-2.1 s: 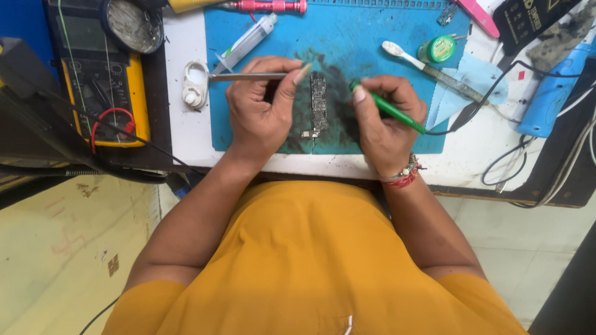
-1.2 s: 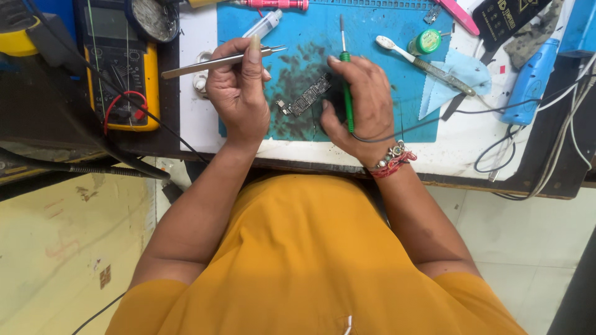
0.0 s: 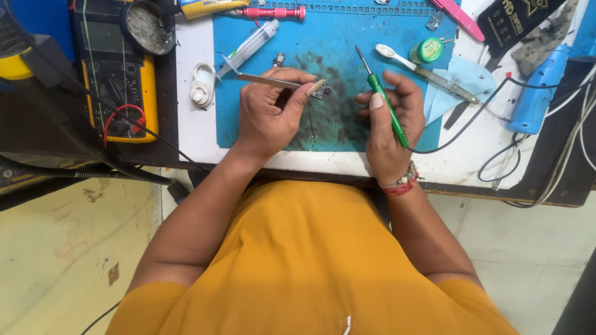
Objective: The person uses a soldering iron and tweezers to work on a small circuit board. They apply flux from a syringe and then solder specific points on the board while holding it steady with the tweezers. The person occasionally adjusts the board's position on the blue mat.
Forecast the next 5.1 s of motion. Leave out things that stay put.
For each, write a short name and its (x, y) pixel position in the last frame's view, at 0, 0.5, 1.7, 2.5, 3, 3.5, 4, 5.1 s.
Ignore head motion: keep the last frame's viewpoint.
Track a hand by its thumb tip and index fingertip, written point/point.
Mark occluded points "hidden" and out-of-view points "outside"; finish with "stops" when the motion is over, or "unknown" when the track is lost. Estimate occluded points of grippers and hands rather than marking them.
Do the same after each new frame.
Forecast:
small black circuit board: (303, 80) (279, 62) stops
green soldering iron: (382, 96) (384, 120) (381, 119) stops
right hand: (377, 98)/(383, 78) (370, 109)/(376, 107) (366, 107)/(372, 107) stops

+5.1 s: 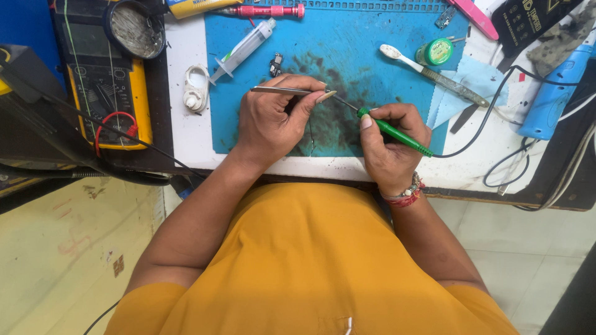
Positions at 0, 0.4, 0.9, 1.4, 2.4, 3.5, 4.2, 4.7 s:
small black circuit board: (277, 67) (277, 67) (278, 67) (278, 68) (295, 86) hidden (311, 101) (325, 104)
metal tweezers: (289, 91) (289, 90) (289, 90) (290, 91) (231, 81) (187, 77) (244, 89) (254, 108)
green soldering iron: (384, 126) (384, 126) (386, 125) (385, 125) (342, 120) (308, 101) (352, 107) (371, 135)
left hand: (324, 94)/(322, 86) (323, 94)/(322, 87) (323, 92)/(322, 85) (324, 93)/(322, 86) (269, 73)/(266, 65) (211, 66)/(214, 57) (285, 92)/(284, 84) (288, 103)/(284, 101)
right hand: (368, 115)/(377, 114) (368, 115)/(378, 114) (369, 114)/(379, 113) (368, 115)/(378, 114) (322, 114)/(328, 94) (316, 111)/(292, 84) (338, 106)/(337, 89) (354, 122)/(355, 116)

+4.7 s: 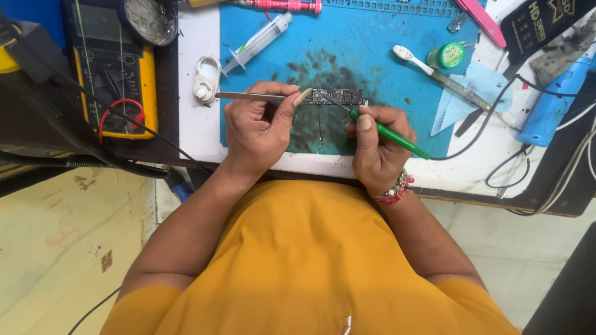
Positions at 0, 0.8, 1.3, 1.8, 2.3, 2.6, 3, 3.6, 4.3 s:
green soldering iron: (379, 128) (373, 122) (373, 121) (373, 121) (376, 119) (374, 117) (374, 118) (372, 116) (379, 112)
right hand: (363, 115)/(364, 109) (354, 108)/(357, 108) (354, 107)/(357, 108) (354, 106)/(357, 107) (356, 106)/(359, 107) (355, 105)/(358, 105) (354, 104)/(358, 105) (353, 105)/(357, 103) (362, 102)/(364, 91)

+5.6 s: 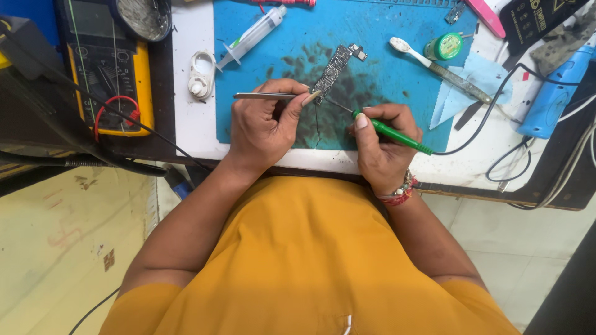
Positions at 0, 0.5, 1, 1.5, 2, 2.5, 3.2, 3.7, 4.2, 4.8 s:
green soldering iron: (380, 127) (377, 125) (378, 125) (377, 125) (377, 125) (377, 124) (377, 125) (379, 125) (378, 125) (394, 130)
right hand: (363, 115)/(369, 113) (358, 112)/(365, 112) (358, 113)/(366, 113) (359, 113)/(365, 113) (359, 112)/(365, 112) (359, 113)/(365, 113) (359, 112)/(364, 112) (361, 112)/(368, 112) (360, 112)/(366, 112) (378, 115)/(383, 115)

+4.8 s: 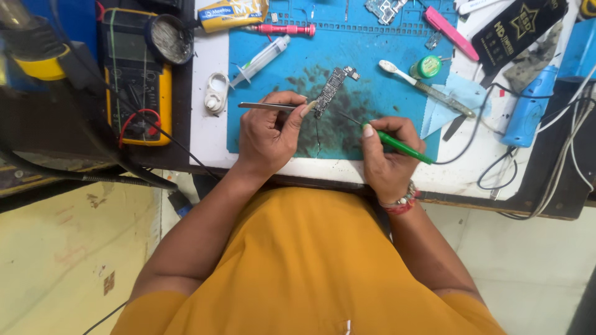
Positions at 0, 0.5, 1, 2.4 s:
small black circuit board: (330, 90) (338, 101) (339, 109) (325, 92)
metal tweezers: (275, 107) (282, 115) (286, 118) (266, 87)
green soldering iron: (385, 138) (403, 160) (401, 175) hidden
left hand: (306, 107)/(300, 100) (313, 116)/(307, 110) (315, 122)/(309, 116) (288, 102)/(274, 113)
right hand: (369, 124)/(375, 125) (385, 151)/(391, 153) (381, 164)/(384, 167) outside

